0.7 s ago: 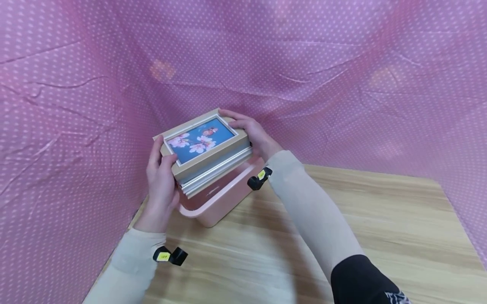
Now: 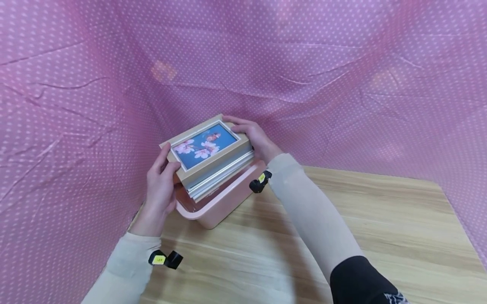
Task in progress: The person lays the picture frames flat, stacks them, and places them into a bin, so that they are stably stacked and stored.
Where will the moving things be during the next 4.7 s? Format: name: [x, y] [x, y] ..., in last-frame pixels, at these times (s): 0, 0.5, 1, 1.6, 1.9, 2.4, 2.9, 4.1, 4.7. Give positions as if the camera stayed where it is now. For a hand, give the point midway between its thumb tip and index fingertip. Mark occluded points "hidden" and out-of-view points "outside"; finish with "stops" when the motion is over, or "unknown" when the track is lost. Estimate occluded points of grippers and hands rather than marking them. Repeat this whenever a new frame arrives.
stack of picture frames with a blue floral picture on top: [208, 155] [206, 157] [206, 158] [211, 161] [211, 164] [218, 173] stops
left hand: [170, 151] [169, 153] [171, 154] [179, 158] [182, 159] [190, 160] [186, 156] [197, 163] [204, 170]
right hand: [224, 123] [220, 128] [217, 131] [220, 139] [221, 141] [219, 148] [223, 139] [260, 142] [282, 148]

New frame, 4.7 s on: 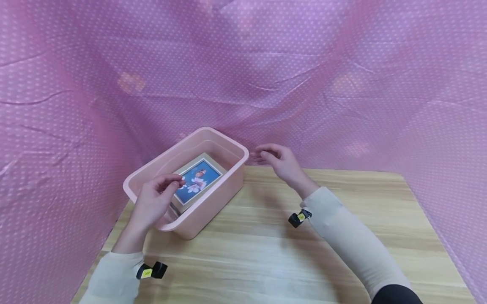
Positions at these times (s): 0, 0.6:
right hand: [255, 152] [269, 159]

